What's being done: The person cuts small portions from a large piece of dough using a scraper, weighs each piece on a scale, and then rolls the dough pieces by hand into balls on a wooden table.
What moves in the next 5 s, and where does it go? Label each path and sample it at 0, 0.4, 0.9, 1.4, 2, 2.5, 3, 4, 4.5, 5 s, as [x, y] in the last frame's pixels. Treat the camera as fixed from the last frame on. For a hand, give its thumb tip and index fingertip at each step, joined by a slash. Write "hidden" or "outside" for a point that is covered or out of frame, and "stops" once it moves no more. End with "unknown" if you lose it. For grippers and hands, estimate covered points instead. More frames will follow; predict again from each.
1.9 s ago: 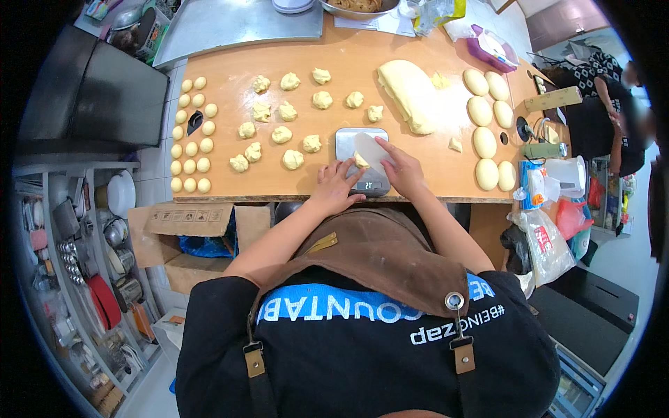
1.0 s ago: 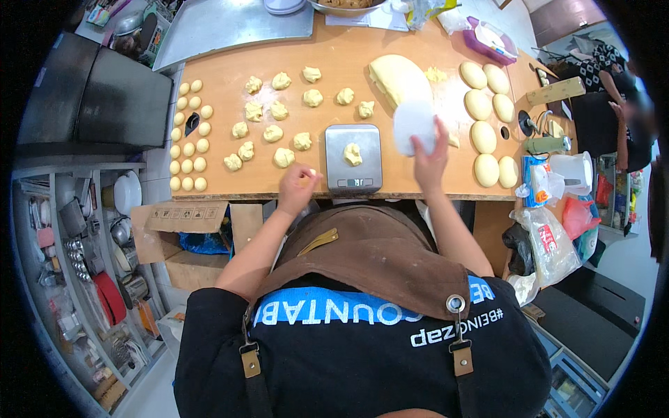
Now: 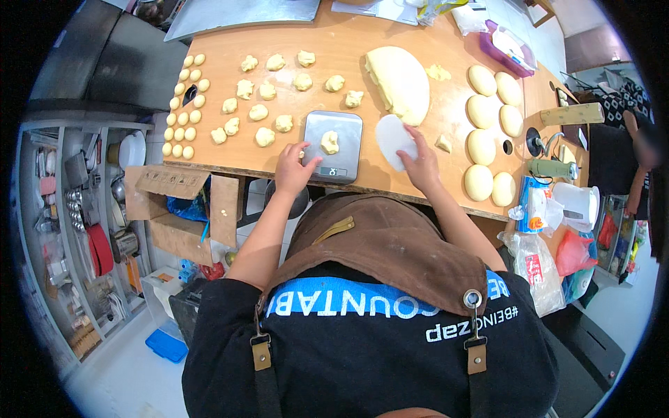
white plastic dough scraper: [395, 141] [355, 114] [338, 135] [402, 152] [430, 206] [460, 166] [419, 153] [391, 102] [397, 121] [437, 136]
small dough portion: [330, 142] [330, 142] [327, 153] [294, 101] [337, 65] stops
small dough portion: hidden hidden hidden hidden hidden hidden hidden [388, 125] [389, 134] [333, 133]
small wedge-shaped dough scrap: [443, 143] [443, 143] [443, 143] [443, 143] [443, 143] [443, 143] [406, 152] hidden hidden hidden
left hand: [319, 158]/[307, 145] [320, 168]/[310, 140] [325, 169]/[321, 143] [295, 111]/[288, 96] [333, 65]/[331, 61] [359, 92]/[359, 84] [406, 161]/[401, 142] [392, 136]/[383, 120] [391, 140]/[388, 127] [331, 137]/[329, 126]
right hand: [403, 151]/[411, 124] [363, 126]/[360, 98] [344, 151]/[348, 122] [398, 160]/[423, 146] [423, 215]/[450, 206] [455, 174]/[471, 170] [418, 163]/[431, 154] [405, 119]/[390, 87] [401, 137]/[402, 106] [434, 145]/[454, 121]

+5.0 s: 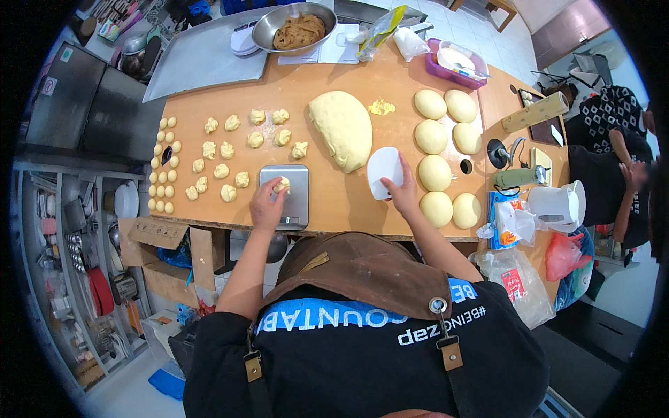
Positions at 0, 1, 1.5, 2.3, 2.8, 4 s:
white plastic dough scraper: [385, 171] [396, 183] [360, 164] [334, 159] [363, 174] [387, 183]
left hand: [282, 189]/[279, 179] [253, 199]/[242, 186] [336, 212]/[335, 186] [363, 204]/[346, 172] [333, 207]/[330, 193] [250, 212]/[227, 204]
right hand: [383, 181]/[400, 153] [396, 190]/[409, 164] [375, 174]/[364, 151] [353, 167]/[330, 147] [370, 186]/[370, 154] [394, 194]/[397, 165]

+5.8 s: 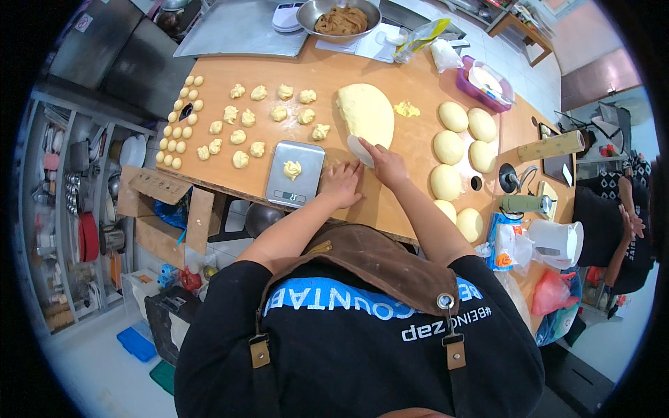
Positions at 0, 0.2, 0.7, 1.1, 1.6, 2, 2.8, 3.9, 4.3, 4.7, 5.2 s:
white plastic dough scraper: [361, 150] [365, 159] [372, 173] [386, 177] [389, 185] [385, 183] [382, 180] [346, 188] [398, 203] [392, 202] [389, 201]
silver digital kitchen scale: [295, 175] [295, 175] [295, 175] [295, 175] [295, 175] [295, 175] [295, 175] [341, 192] [397, 209] [393, 206] [385, 202]
small dough portion: [292, 169] [292, 169] [292, 169] [292, 169] [292, 169] [292, 169] [291, 166] [301, 196] [317, 175] [315, 176] [307, 173]
left hand: [362, 197]/[360, 164] [359, 199]/[362, 172] [309, 176]/[306, 171] [298, 181]/[291, 174] [264, 175]/[244, 160] [263, 176]/[244, 158] [294, 170]/[296, 162] [306, 189]/[316, 187] [315, 184]/[323, 172] [313, 202]/[318, 171] [281, 184]/[271, 162]
right hand: [378, 163]/[361, 139] [376, 170]/[372, 143] [374, 185]/[385, 157] [390, 189]/[401, 162] [393, 196]/[404, 169] [390, 193]/[398, 166] [384, 192]/[395, 165] [360, 189]/[365, 189] [412, 207]/[420, 210] [404, 206]/[423, 205] [343, 144]/[349, 122]

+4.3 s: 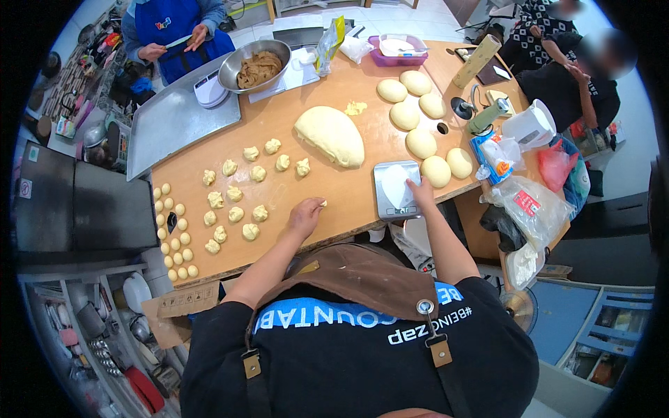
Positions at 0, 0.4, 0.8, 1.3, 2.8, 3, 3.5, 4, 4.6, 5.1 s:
left hand: [324, 212]/[323, 199] [333, 227]/[321, 199] [301, 227]/[282, 214] [234, 305]/[212, 301] [244, 269]/[223, 259] [242, 270]/[221, 260] [237, 274]/[216, 265] [233, 304]/[211, 298] [230, 305]/[209, 300] [233, 309]/[211, 304]
right hand: [408, 180]/[415, 179] [403, 182]/[416, 172] [335, 161]/[328, 141] [321, 218]/[307, 207] [348, 102]/[363, 81] [347, 104]/[358, 85] [345, 101]/[357, 79] [299, 218]/[289, 206] [318, 214]/[317, 208] [300, 209]/[298, 204]

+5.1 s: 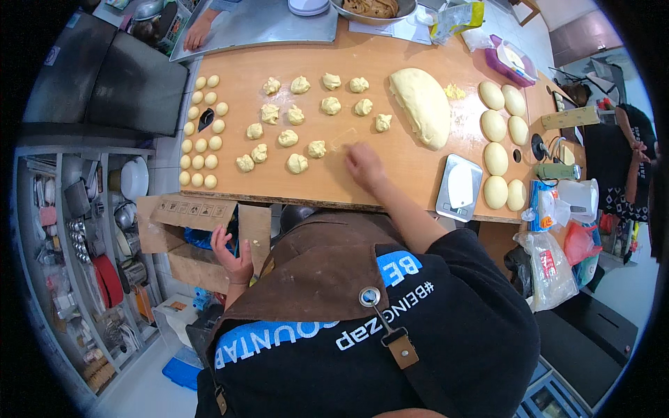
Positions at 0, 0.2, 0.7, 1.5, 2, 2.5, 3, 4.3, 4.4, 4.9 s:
small dough portion: hidden hidden hidden hidden [378, 183] [373, 166] hidden hidden hidden hidden
left hand: [243, 241]/[220, 229] [243, 239]/[220, 227] [244, 239]/[220, 226] [246, 241]/[224, 227] [244, 242]/[221, 230] [245, 242]/[222, 230] [261, 190]/[276, 180] [203, 233]/[232, 207] [204, 235]/[232, 208] [212, 234]/[237, 211]
right hand: [356, 161]/[357, 155] [369, 173]/[368, 165] [357, 162]/[360, 156] [349, 173]/[351, 167] [364, 181]/[370, 175] [362, 174]/[369, 157] [352, 156]/[341, 131] [356, 179]/[357, 176] [370, 175]/[372, 173] [370, 161]/[371, 160]

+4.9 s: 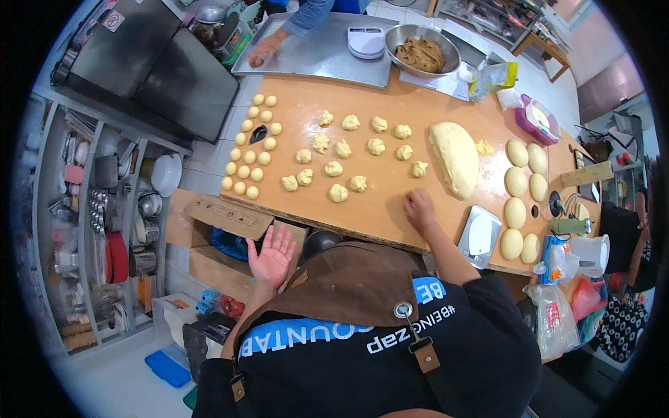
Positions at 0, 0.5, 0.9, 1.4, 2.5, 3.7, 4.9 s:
left hand: [245, 240]/[273, 225] [246, 238]/[274, 224] [237, 226]/[267, 204] [212, 203]/[243, 167] [254, 229]/[280, 222] [262, 231]/[288, 223] [258, 232]/[280, 222]
right hand: [402, 203]/[403, 202] [390, 201]/[392, 199] [394, 202]/[398, 197] [385, 211]/[391, 201] [395, 210]/[403, 204] [391, 216]/[399, 204] [391, 214]/[393, 213]

